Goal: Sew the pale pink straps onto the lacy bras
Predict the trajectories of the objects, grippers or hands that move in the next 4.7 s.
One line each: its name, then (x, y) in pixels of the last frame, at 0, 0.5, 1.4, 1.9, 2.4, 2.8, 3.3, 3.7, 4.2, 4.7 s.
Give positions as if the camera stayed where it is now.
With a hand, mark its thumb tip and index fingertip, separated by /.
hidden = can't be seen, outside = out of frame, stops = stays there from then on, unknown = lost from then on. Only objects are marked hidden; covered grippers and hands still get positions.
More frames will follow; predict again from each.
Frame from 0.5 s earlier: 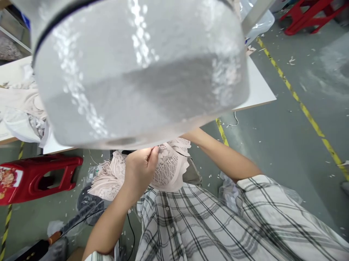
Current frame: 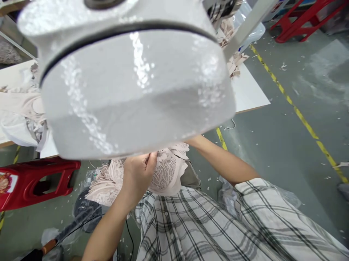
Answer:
pale pink lacy bra with strap: (165, 171) (170, 170) (166, 164) (165, 162) (164, 162) (171, 160) (174, 160) (176, 159) (175, 159) (167, 161)
left hand: (156, 152)/(160, 148) (157, 152)/(162, 147) (147, 155)/(151, 150) (144, 156)/(148, 151) (145, 157)/(147, 149) (169, 163)/(162, 146) (165, 159)/(162, 143) (165, 158)/(162, 142) (161, 160)/(156, 146) (141, 149)/(146, 147)

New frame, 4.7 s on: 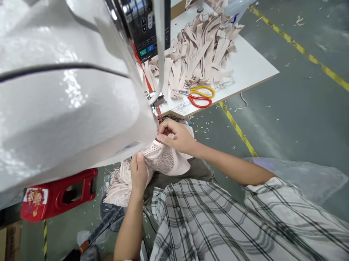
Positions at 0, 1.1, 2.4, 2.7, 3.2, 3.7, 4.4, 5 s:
pale pink lacy bra with strap: (165, 159) (160, 164) (172, 194) (158, 201) (154, 186) (169, 185) (149, 175) (157, 173)
left hand: (138, 151)/(145, 149) (142, 156)/(143, 165) (145, 251)/(152, 254) (43, 193)/(49, 202) (42, 196)/(47, 197) (152, 181)/(155, 185) (155, 175)/(165, 165) (167, 184)/(167, 195)
right hand: (157, 137)/(161, 134) (159, 156)/(164, 146) (176, 185)/(183, 188) (179, 186)/(181, 184) (197, 158)/(201, 149) (159, 180)/(158, 174) (157, 170)/(160, 168) (171, 187)/(170, 182)

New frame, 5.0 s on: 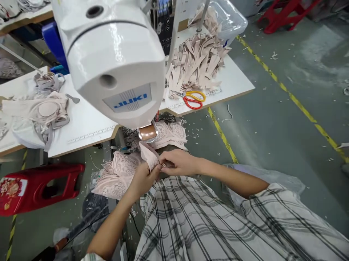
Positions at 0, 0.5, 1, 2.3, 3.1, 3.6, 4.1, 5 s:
pale pink lacy bra with strap: (151, 157) (145, 156) (146, 155) (154, 152) (157, 150) (154, 154) (135, 141) (136, 139)
left hand: (160, 165)/(158, 176) (152, 154)/(153, 156) (157, 159)/(157, 161) (163, 157)/(162, 155) (166, 151)/(161, 150) (126, 163)/(134, 144) (149, 153)/(149, 138) (153, 148)/(152, 131)
right hand: (163, 169)/(162, 165) (162, 156)/(158, 156) (160, 158)/(161, 160) (170, 154)/(168, 151) (168, 152)/(166, 153) (163, 149)/(159, 149) unknown

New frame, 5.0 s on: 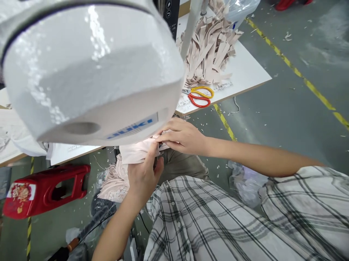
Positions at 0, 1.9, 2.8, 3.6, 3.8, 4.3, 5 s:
pale pink lacy bra with strap: (139, 151) (156, 146) (143, 147) (175, 169) (164, 164) (160, 162) (159, 158)
left hand: (159, 158)/(156, 141) (161, 150)/(152, 133) (164, 156)/(138, 142) (175, 169)/(175, 167) (168, 159)/(168, 171) (162, 160)/(165, 169) (155, 158)/(159, 165)

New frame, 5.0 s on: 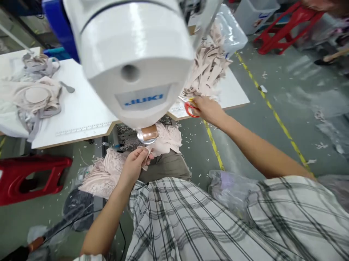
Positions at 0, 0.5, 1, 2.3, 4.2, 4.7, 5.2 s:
pale pink lacy bra with strap: (152, 151) (149, 153) (149, 156) (148, 154) (142, 145) (138, 145) (138, 143)
scissors with red and yellow handles: (191, 107) (173, 159) (177, 163) (188, 112) hidden hidden (197, 101)
left hand: (148, 150)/(150, 157) (147, 150)/(149, 160) (142, 153)/(144, 160) (141, 151)/(145, 157) (153, 151)/(146, 136) (153, 151)/(145, 135) (152, 151)/(144, 133)
right hand: (195, 110)/(193, 105) (174, 167)/(170, 157) (177, 171)/(171, 159) (185, 118)/(187, 109) unknown

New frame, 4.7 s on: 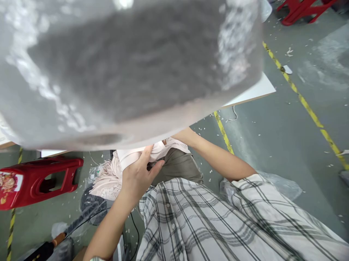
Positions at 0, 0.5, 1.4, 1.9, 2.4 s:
pale pink lacy bra with strap: (145, 154) (144, 152) (140, 153) (137, 152) (159, 160)
left hand: (161, 161)/(151, 142) (161, 160)/(150, 140) (157, 159)/(146, 142) (157, 160)/(145, 142) (186, 185)/(170, 160)

